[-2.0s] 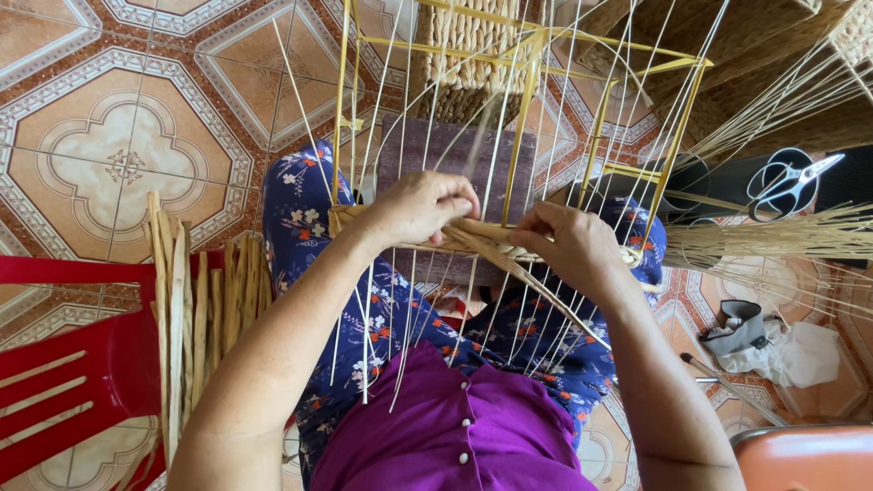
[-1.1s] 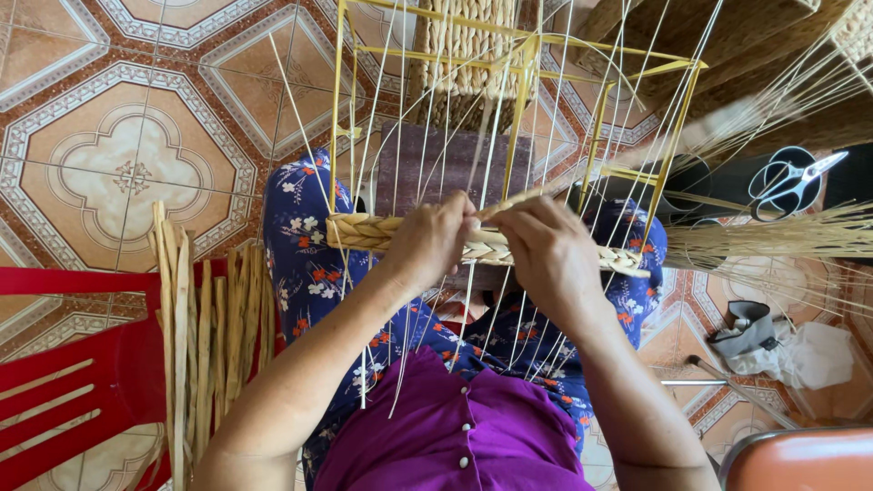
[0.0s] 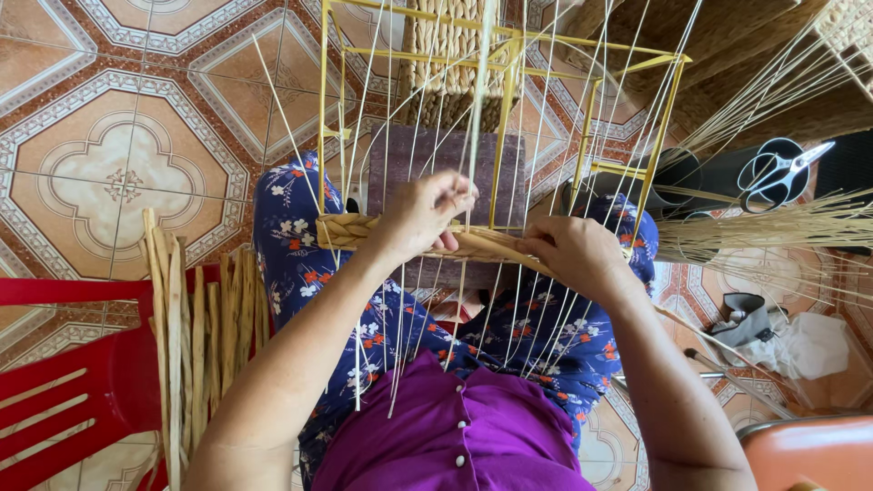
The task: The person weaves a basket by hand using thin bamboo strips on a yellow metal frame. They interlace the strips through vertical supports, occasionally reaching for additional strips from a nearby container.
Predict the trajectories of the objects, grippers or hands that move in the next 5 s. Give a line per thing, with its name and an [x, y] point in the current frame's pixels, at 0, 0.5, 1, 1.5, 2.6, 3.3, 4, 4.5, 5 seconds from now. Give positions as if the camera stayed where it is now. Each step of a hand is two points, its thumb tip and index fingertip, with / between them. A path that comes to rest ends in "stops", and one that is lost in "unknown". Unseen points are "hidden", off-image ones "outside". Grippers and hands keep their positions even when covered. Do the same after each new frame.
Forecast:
tan dried fiber strip: [641, 300] [580, 251] [688, 201] [471, 123] [551, 285] [669, 175] [643, 267] [595, 264] [571, 181]
left hand: [468, 198]/[473, 199] [484, 243]/[488, 225] [481, 218]/[475, 222] [484, 220]/[470, 232] [461, 196]/[469, 185] [504, 233]/[504, 234] [521, 225]/[528, 228] [528, 253]/[534, 246] [518, 227]/[520, 229]
right hand: [524, 243]/[534, 244] [526, 227]/[533, 220] [496, 219]/[502, 223] [475, 201]/[467, 175] [569, 303]/[567, 288] [528, 219]/[527, 191] [572, 245]/[580, 234] [573, 262]/[576, 257] [549, 220]/[545, 221]

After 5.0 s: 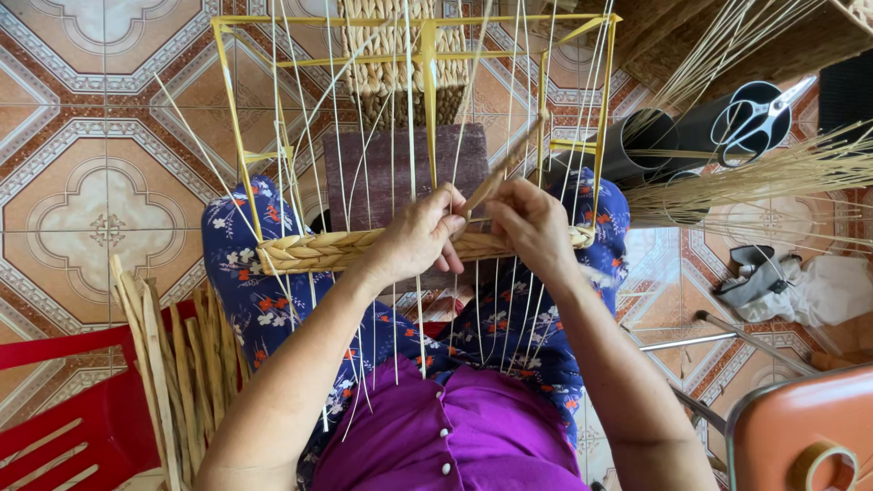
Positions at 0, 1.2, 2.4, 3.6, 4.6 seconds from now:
tan dried fiber strip: [507, 161] [540, 253] [541, 196] [544, 201] [557, 240]
left hand: [460, 218]/[463, 219] [468, 200]/[475, 203] [477, 223]/[486, 223] [509, 214]/[507, 215] [519, 199]/[525, 189]
right hand: [493, 205]/[490, 207] [549, 236]/[558, 234] [517, 212]/[509, 209] [579, 194]/[563, 178] [562, 225]/[575, 219]

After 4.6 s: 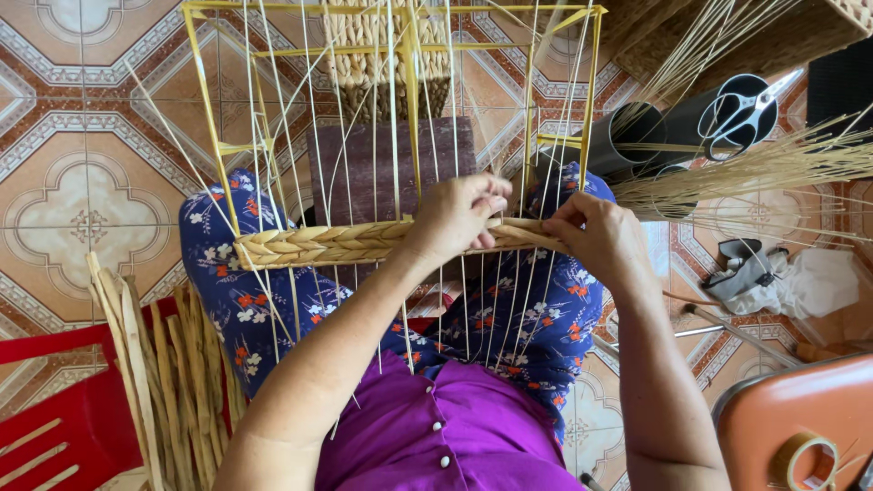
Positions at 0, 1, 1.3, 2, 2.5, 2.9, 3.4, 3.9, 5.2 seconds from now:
yellow metal basket frame with woven rim: [406, 155] [398, 157] [392, 161] [385, 168] [437, 183] [433, 183] [414, 181] [403, 165] [341, 200]
orange padded metal chair: [799, 430] [799, 430] [799, 430] [799, 430] [799, 430] [799, 430] [810, 458] [795, 426] [779, 378]
thick dried fiber strip: hidden [93, 343] [84, 377] [602, 318] outside outside [837, 430] stops
tan dried fiber strip: [546, 241] [579, 241] [575, 242] [574, 272] [574, 272] [574, 272] [574, 272] [574, 272] hidden
left hand: [504, 201]/[510, 191] [139, 371]/[128, 375] [98, 370]/[99, 366] [425, 338]/[436, 318] [367, 301]/[374, 282] [358, 294]/[364, 276] [337, 295]/[342, 278] [252, 285]/[258, 279] [129, 386]/[122, 383]
right hand: [548, 227]/[561, 221] [575, 223]/[570, 221] [556, 227]/[550, 221] [619, 259]/[600, 262] outside [724, 469]/[780, 476] [738, 350]/[748, 364] [721, 315]/[728, 323] [482, 299]/[471, 289]

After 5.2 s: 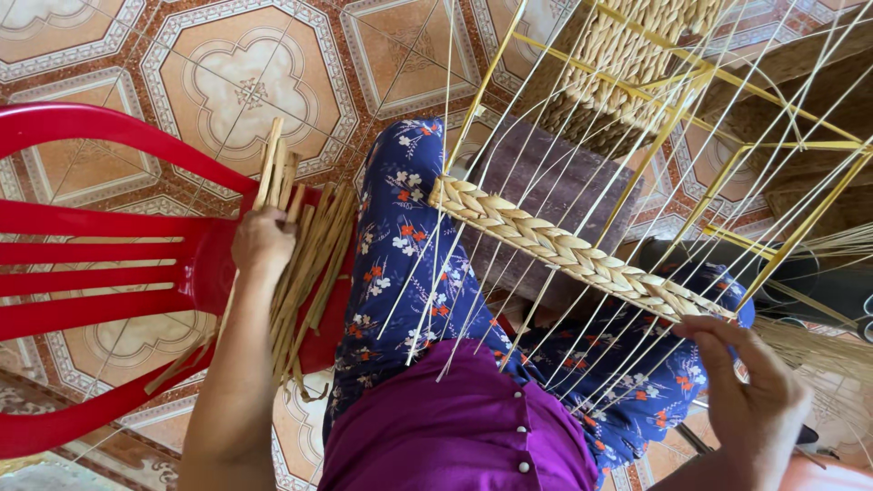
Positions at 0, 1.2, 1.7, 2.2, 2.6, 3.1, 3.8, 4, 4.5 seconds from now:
yellow metal basket frame with woven rim: [614, 177] [675, 188] [683, 199] [695, 201] [691, 200] [691, 197] [674, 195] [672, 194] [690, 192]
long pale fiber strip: [262, 205] hidden outside [865, 396] outside outside outside outside outside
tan dried fiber strip: hidden [717, 375] [724, 399] [749, 417] [682, 357] [760, 273] [691, 318] [691, 328] [709, 341]
left hand: [288, 226]/[281, 221] [691, 289]/[690, 282] [700, 295]/[703, 291] [694, 313]/[700, 310] [714, 291]/[711, 282] [707, 292]/[696, 295] [715, 305]/[718, 303] [730, 290]/[719, 296] [729, 299]/[740, 292]
right hand: [707, 332]/[701, 318] outside [740, 315]/[747, 309] [710, 307]/[709, 291] [725, 335]/[742, 332] [774, 325]/[773, 314] [789, 336]/[796, 323] [770, 344]/[768, 339] [761, 345]/[780, 338]

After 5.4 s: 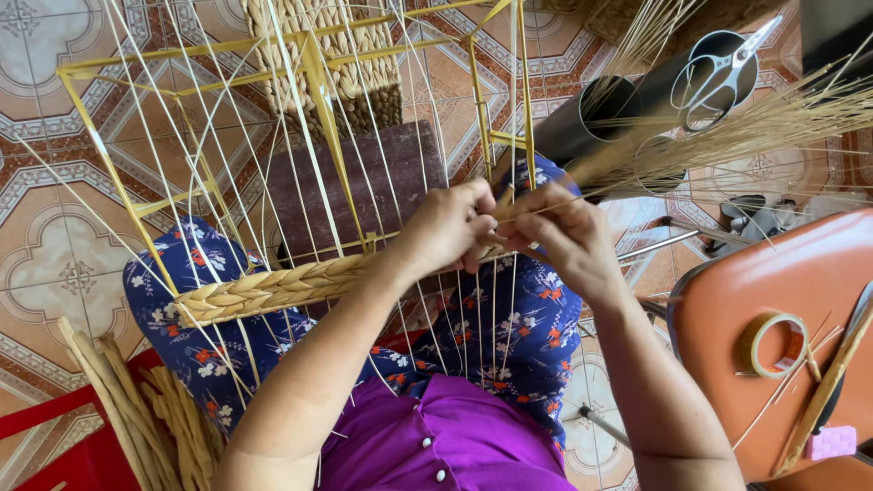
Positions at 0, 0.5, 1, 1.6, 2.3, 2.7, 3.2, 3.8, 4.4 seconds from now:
yellow metal basket frame with woven rim: [331, 175] [332, 176] [333, 176] [330, 173] [324, 173] [323, 184] [332, 184] [310, 195] [323, 188]
long pale fiber strip: [614, 157] [692, 272] [676, 229] [668, 269] [680, 298] [618, 274] [568, 261] [565, 286] [646, 316]
long pale fiber strip: hidden hidden hidden hidden hidden hidden [92, 397] [89, 422] [467, 326]
left hand: [490, 217]/[488, 220] [506, 219]/[513, 224] [492, 215]/[497, 197] [492, 210]/[494, 211] [506, 194]/[513, 183] [51, 322]/[40, 306] [147, 404]/[141, 403] [82, 404]/[88, 396] [442, 333]/[447, 327]
right hand: [525, 211]/[521, 210] [515, 241]/[529, 219] [544, 267]/[548, 245] [519, 197]/[518, 190] [548, 220]/[553, 213] [611, 230]/[603, 217] [564, 249]/[558, 242] [505, 267]/[501, 258] [484, 311]/[469, 306]

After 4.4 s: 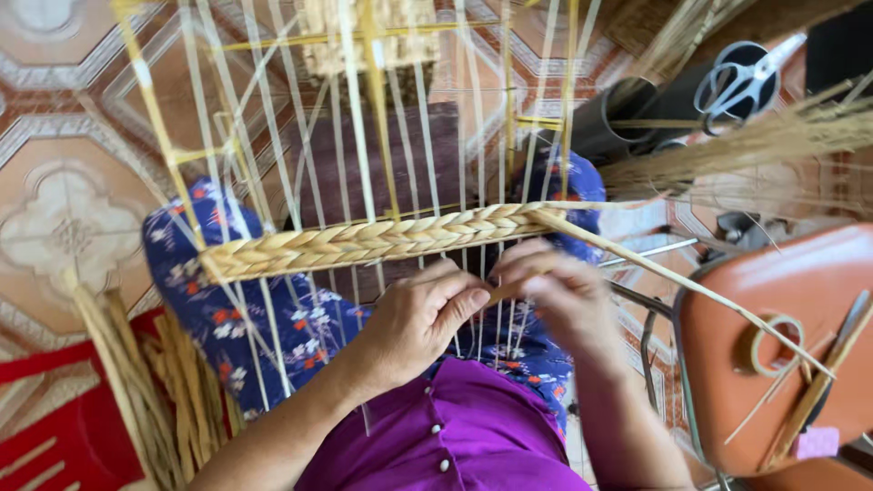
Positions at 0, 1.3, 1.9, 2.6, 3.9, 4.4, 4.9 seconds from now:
yellow metal basket frame with woven rim: [379, 143] [374, 138] [370, 137] [365, 135] [383, 141] [393, 142] [399, 138]
long pale fiber strip: [689, 284] [757, 334] [733, 260] [569, 79] [626, 243] [647, 237] [656, 236]
long pale fiber strip: [507, 289] [514, 250] [624, 192] [558, 116] [732, 257] [652, 216] [673, 211]
left hand: [483, 294]/[484, 291] [542, 225]/[541, 216] [545, 194]/[548, 188] [544, 193]/[535, 197] [555, 190]/[549, 161] [565, 217]/[574, 201] [563, 219]/[571, 207]
right hand: [527, 275]/[510, 270] [538, 215]/[556, 203] [565, 224]/[562, 210] [558, 167]/[565, 155] [749, 256]/[746, 246] [714, 226]/[693, 236] [641, 185]/[660, 162]

